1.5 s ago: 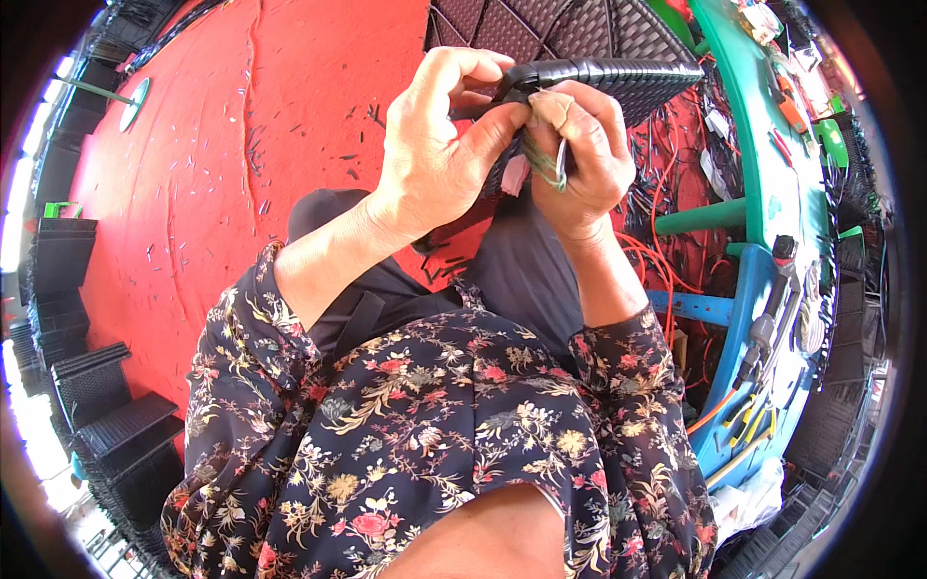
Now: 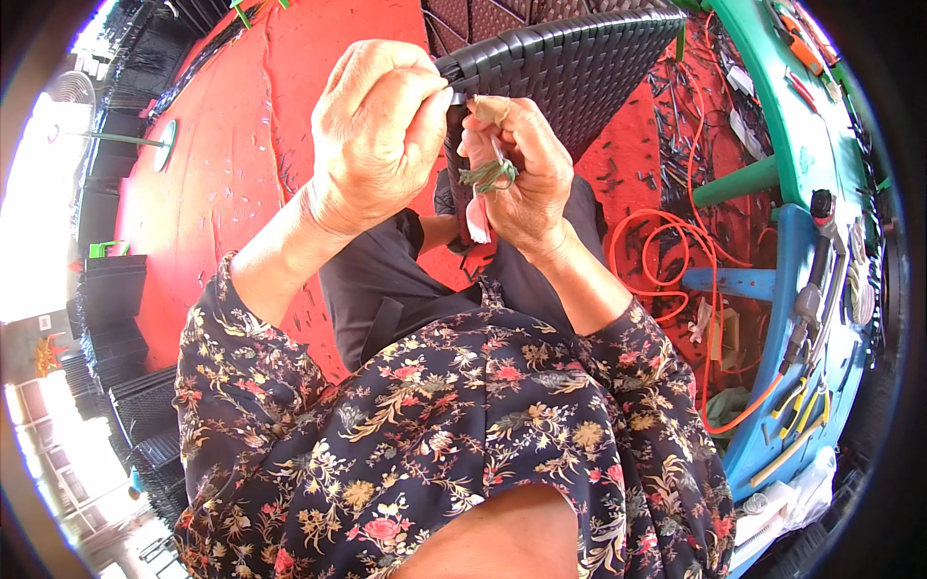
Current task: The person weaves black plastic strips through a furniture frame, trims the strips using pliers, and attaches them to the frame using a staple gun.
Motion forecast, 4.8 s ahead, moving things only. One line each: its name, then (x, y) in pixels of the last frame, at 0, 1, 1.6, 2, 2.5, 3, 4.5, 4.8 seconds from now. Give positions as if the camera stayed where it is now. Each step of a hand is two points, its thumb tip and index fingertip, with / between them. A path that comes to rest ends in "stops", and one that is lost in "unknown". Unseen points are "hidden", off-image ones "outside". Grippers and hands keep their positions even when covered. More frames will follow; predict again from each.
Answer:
black woven furniture panel: (565, 90) (563, 85) (466, 149) (452, 157) (495, 126) (439, 167) (485, 144) (496, 138)
hand tool with green cord and pink wrapping: (487, 171) (502, 153) (501, 125) (500, 149) (564, 110) (448, 130) (516, 69) (494, 51)
short black plastic strip: (456, 96) (439, 98) (442, 87) (418, 94) (434, 100) (408, 115) (462, 76) (459, 84)
left hand: (432, 92)/(434, 88) (423, 66)/(412, 74) (429, 86)/(430, 80) (435, 95)/(431, 88) (419, 64)/(449, 54) (405, 84)/(454, 63) (467, 102)/(476, 59) (478, 105)/(474, 55)
right hand: (463, 136)/(468, 108) (471, 124)/(482, 103) (476, 97)/(471, 55) (471, 123)/(458, 72) (528, 82)/(523, 63) (442, 99)/(410, 73) (470, 66)/(481, 65) (462, 66)/(481, 57)

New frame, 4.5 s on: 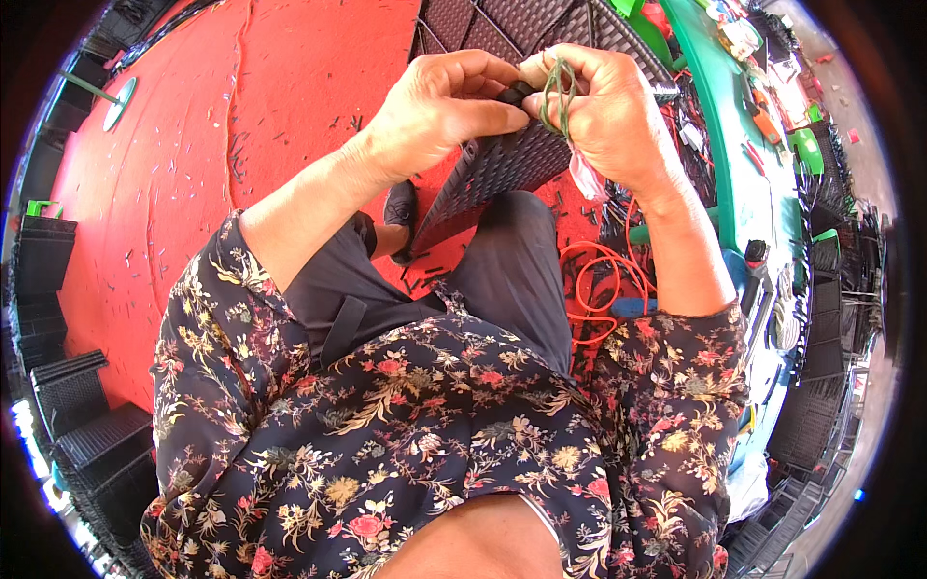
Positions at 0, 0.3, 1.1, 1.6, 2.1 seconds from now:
hand tool with green cord and pink wrapping: (561, 104) (544, 84) (550, 94) (608, 167) hidden
short black plastic strip: (513, 96) (507, 101) (498, 94) (496, 99) (480, 108)
left hand: (512, 118)/(523, 85) (521, 123)/(524, 81) (489, 102)/(489, 92) (471, 94)/(471, 75) (460, 92)/(453, 81)
right hand: (527, 90)/(531, 91) (515, 88)/(531, 85) (531, 88)/(502, 67) (576, 148)/(577, 133) (735, 376)/(738, 369)

